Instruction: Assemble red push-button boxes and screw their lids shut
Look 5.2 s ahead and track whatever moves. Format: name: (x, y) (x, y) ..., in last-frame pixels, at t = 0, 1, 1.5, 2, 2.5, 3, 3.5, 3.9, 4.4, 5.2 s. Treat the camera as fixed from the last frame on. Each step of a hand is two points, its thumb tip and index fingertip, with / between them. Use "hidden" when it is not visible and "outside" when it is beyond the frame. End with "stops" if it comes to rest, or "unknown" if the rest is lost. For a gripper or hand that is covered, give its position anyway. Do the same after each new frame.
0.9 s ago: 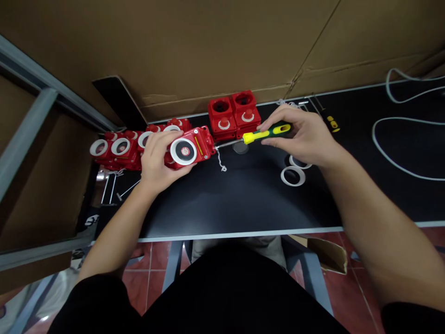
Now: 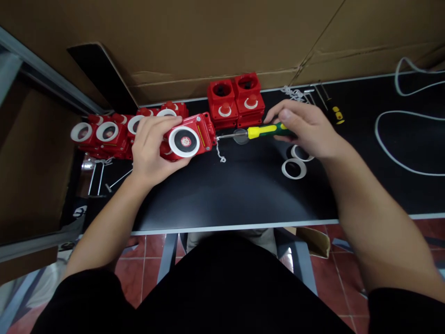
red push-button box with white ring: (191, 138) (185, 136) (181, 134) (182, 136) (186, 139) (181, 135) (189, 141) (182, 134) (186, 140) (186, 138)
green and yellow screwdriver: (261, 132) (261, 119) (260, 120) (262, 117) (263, 123) (263, 114) (266, 124) (262, 116) (265, 122) (265, 115)
white string: (220, 153) (213, 147) stops
left hand: (194, 155)/(181, 123) (193, 155)/(175, 119) (190, 150)/(171, 117) (189, 152)/(171, 119) (191, 157)/(173, 123) (189, 152)/(169, 118) (195, 160)/(175, 124) (191, 151)/(171, 118) (195, 159)/(174, 123) (193, 156)/(172, 122)
right hand: (270, 115)/(268, 125) (289, 102)/(288, 121) (277, 126)/(280, 112) (287, 107)/(276, 113) (293, 99)/(276, 118) (285, 112)/(280, 105) (297, 94)/(291, 134) (278, 121)/(281, 105) (300, 92)/(288, 127) (289, 103)/(286, 104)

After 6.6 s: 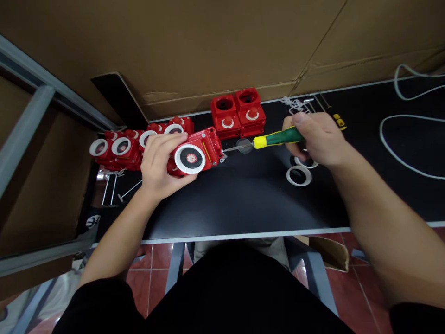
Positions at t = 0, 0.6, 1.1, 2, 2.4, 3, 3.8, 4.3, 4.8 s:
red push-button box with white ring: (196, 154) (192, 149) (195, 151) (191, 146) stops
green and yellow screwdriver: (270, 140) (261, 127) (263, 131) (259, 126) (263, 133) (259, 128) stops
left hand: (200, 170)/(186, 139) (199, 164)/(183, 135) (200, 164)/(187, 136) (198, 161)/(182, 133) stops
right hand: (292, 114)/(287, 143) (273, 133)/(277, 117) (282, 122)/(282, 130) (276, 122)/(276, 116) (287, 110)/(291, 133) (274, 130)/(275, 119) (273, 132)/(276, 120) (282, 121)/(278, 123) (276, 125)/(274, 118)

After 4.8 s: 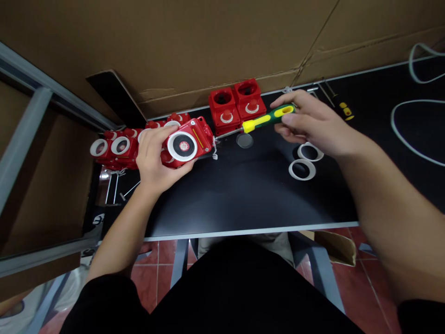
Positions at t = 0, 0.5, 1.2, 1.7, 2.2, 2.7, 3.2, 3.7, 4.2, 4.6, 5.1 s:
red push-button box with white ring: (188, 143) (190, 143) (188, 142) (190, 144) (188, 141) (185, 140) (185, 142) (192, 149) (209, 164) (215, 168) (215, 168)
green and yellow screwdriver: (258, 122) (260, 126) (258, 123) (260, 128) (259, 123) (349, 74) (285, 123) (265, 185) (317, 126) (314, 145) (276, 141)
white string: (215, 151) (216, 151) (214, 150) (216, 152) (214, 148) (214, 148) (215, 150) (234, 174) (249, 156) (248, 147) (232, 150)
left hand: (198, 159)/(178, 130) (198, 163)/(179, 131) (198, 164)/(178, 129) (199, 164)/(178, 130) (199, 162)/(177, 129) (199, 164)/(176, 129) (194, 157)/(174, 129) (197, 160)/(186, 135) (205, 178)/(203, 142) (246, 159)/(241, 129) (242, 127)/(236, 137)
right hand: (276, 118)/(275, 110) (287, 106)/(290, 124) (276, 128)/(277, 112) (289, 98)/(284, 134) (278, 112)/(281, 121) (389, 24)/(387, 69) (263, 127)/(257, 129) (265, 205)/(254, 204) (285, 141)/(257, 139) (281, 148)/(240, 145) (256, 140)/(242, 114)

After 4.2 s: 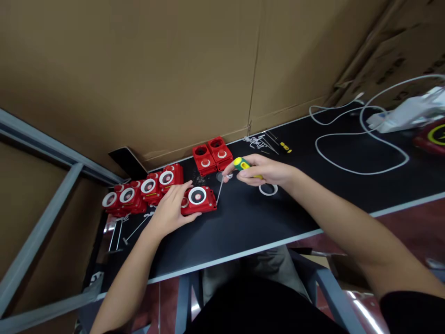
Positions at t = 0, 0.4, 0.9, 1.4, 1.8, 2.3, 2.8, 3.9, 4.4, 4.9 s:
green and yellow screwdriver: (246, 168) (245, 178) (240, 175) (231, 194) stops
small metal T-shaped hammer: (269, 147) (269, 147) (269, 147) (269, 147) hidden hidden hidden (268, 136) (235, 135) (228, 158)
white string: (220, 189) (219, 184) (208, 187) (203, 191) (206, 192) (205, 191) (204, 193) (197, 192) (205, 193) (203, 194)
left hand: (198, 212)/(192, 183) (220, 192)/(214, 172) (209, 173)/(211, 178) (201, 190)/(195, 186) (206, 186)/(201, 184) (206, 181)/(205, 179) (206, 179)/(201, 178) (190, 173)/(185, 173) (201, 177)/(199, 173) (198, 186)/(200, 192)
right hand: (238, 177)/(225, 177) (234, 182)/(215, 182) (228, 177)/(217, 160) (230, 182)/(221, 177) (264, 147)/(269, 141) (261, 148)/(265, 140) (253, 147)/(256, 137) (265, 137)/(270, 132) (230, 144)/(229, 137) (225, 167)/(224, 184)

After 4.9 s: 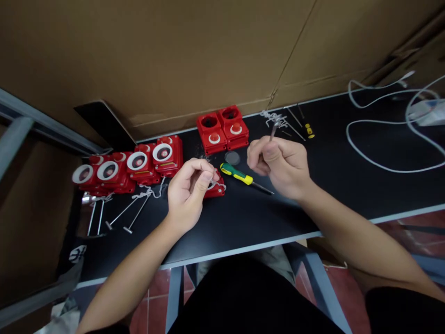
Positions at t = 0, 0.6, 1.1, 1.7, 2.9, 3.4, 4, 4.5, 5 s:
small metal T-shaped hammer: (273, 133) (229, 175) (229, 176) (229, 178) (233, 174) (231, 175) (232, 178) (231, 178) (229, 171)
left hand: (215, 170)/(213, 177) (215, 171)/(215, 174) (215, 175)/(212, 176) (215, 178)/(211, 177) (213, 172)/(214, 168) unknown
right hand: (260, 146)/(247, 170) (232, 176)/(232, 189) (233, 176)/(233, 189) (232, 177)/(232, 191) (236, 173)/(234, 187) (234, 174)/(236, 191) (230, 174)/(236, 195) (230, 174)/(235, 194) (233, 172)/(233, 182)

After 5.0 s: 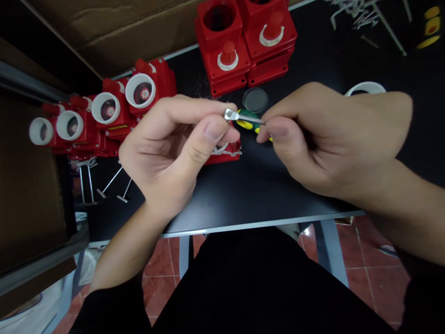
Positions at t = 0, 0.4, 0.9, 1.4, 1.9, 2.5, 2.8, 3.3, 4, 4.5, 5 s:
small metal T-shaped hammer: (254, 120) (244, 127) (237, 127) (239, 146) (244, 170) stops
white string: (228, 147) (232, 148) (223, 146) (207, 151) (217, 143) (219, 148) (216, 154) (215, 152) (219, 161) (225, 167) (226, 162)
left hand: (226, 123)/(232, 110) (235, 117)/(221, 133) (212, 125)/(218, 131) (176, 109)/(185, 121) (225, 109)/(209, 120) (234, 175)/(222, 151) (209, 156)/(217, 153) (216, 162)/(219, 148) (229, 171)/(234, 163) (231, 181)/(238, 178) (229, 180)/(230, 177)
right hand: (262, 122)/(255, 141) (251, 130)/(257, 143) (244, 128)/(251, 143) (232, 145)/(246, 156) (225, 146)/(232, 145) (214, 121)/(211, 121) (212, 129)/(213, 128) (218, 156)/(226, 167) (234, 143)/(216, 148) (230, 162)/(229, 165) (229, 159)/(235, 156)

